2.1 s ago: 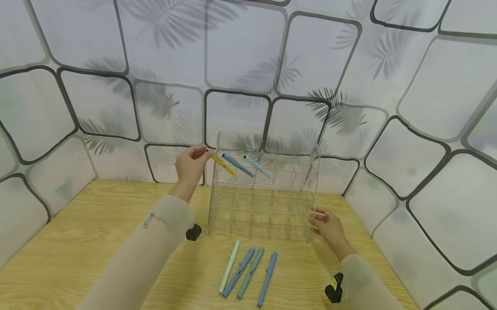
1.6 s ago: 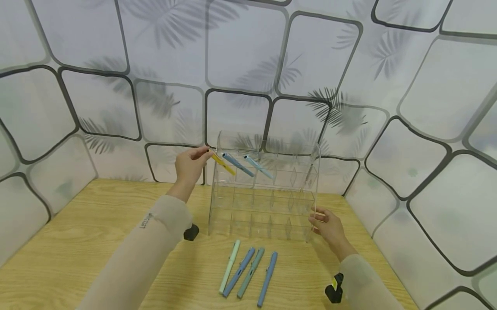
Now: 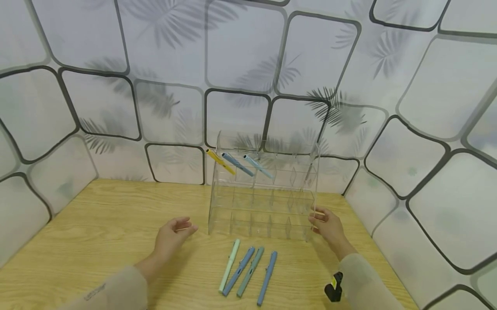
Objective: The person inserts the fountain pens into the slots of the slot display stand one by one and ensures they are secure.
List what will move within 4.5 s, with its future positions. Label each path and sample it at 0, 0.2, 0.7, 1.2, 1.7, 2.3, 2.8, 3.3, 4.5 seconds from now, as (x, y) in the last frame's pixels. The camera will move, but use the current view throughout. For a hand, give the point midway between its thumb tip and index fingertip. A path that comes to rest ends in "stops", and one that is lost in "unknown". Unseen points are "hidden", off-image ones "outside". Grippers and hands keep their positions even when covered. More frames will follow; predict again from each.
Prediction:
pale mint fountain pen: (229, 265) (229, 265) (229, 265) (229, 265) (228, 264) (222, 259) (220, 257) (226, 255) (240, 187)
left hand: (193, 223) (201, 231) (222, 243) (234, 249) (235, 252) (228, 249) (229, 244) (233, 244) (236, 183)

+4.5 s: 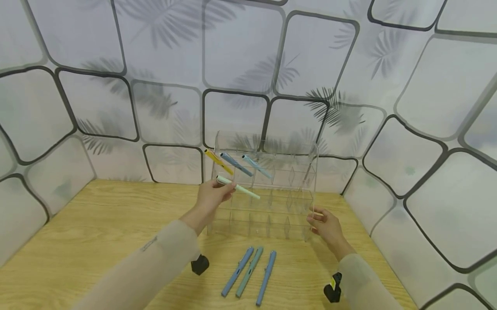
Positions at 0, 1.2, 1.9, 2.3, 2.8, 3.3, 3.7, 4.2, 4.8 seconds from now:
pale mint fountain pen: (238, 188) (250, 190) (254, 191) stops
left hand: (235, 183) (246, 185) (249, 188) (247, 181) stops

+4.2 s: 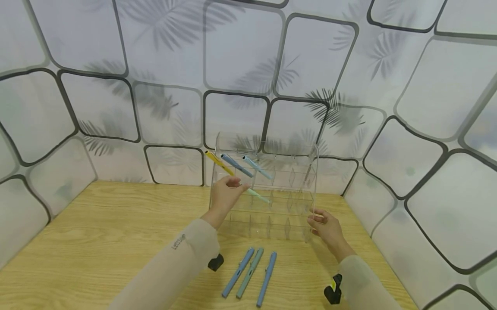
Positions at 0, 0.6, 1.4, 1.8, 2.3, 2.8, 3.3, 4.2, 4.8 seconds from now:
left hand: (246, 183) (245, 185) (245, 185) (239, 183) (226, 202) (230, 232) (243, 252) (242, 260) (239, 254)

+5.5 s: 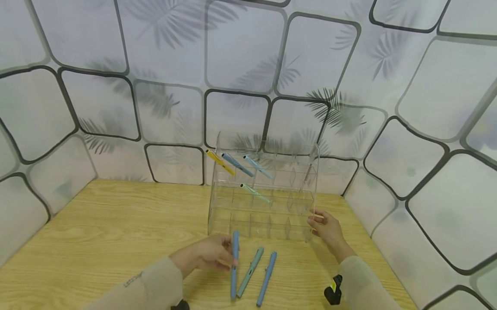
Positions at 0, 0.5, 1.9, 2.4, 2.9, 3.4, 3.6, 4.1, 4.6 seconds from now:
blue fountain pen: (235, 264) (235, 235) (222, 184) (229, 187) (232, 190) stops
left hand: (238, 256) (234, 231) (222, 182) (227, 184) (229, 186) (227, 183) stops

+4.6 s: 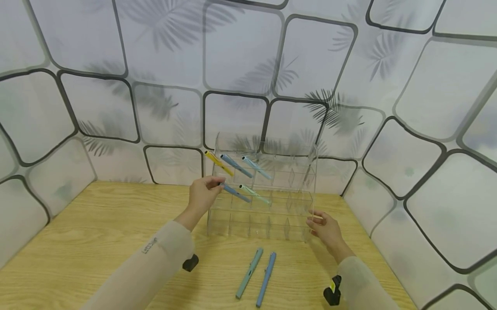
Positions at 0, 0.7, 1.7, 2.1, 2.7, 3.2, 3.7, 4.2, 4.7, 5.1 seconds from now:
gray-green fountain pen: (249, 273) (249, 273) (249, 273) (249, 273) (249, 273) (249, 273) (249, 273) (250, 272) (246, 266) (241, 264)
left hand: (224, 183) (223, 183) (220, 184) (215, 199) (234, 237) (250, 255) (256, 260) (256, 264) (250, 257) (248, 257)

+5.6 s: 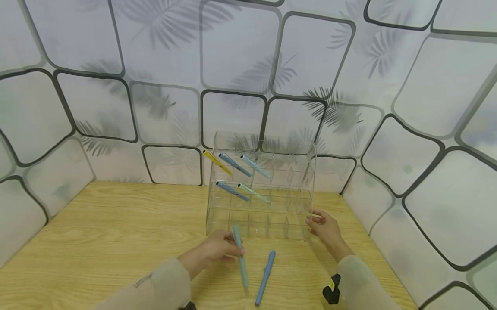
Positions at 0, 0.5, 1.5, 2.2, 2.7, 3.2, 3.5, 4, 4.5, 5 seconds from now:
gray-green fountain pen: (241, 257) (231, 240) (198, 189) (198, 177) (207, 183) (214, 189) stops
left hand: (243, 247) (228, 229) (195, 182) (196, 173) (206, 181) (213, 188) (212, 187) (207, 178) stops

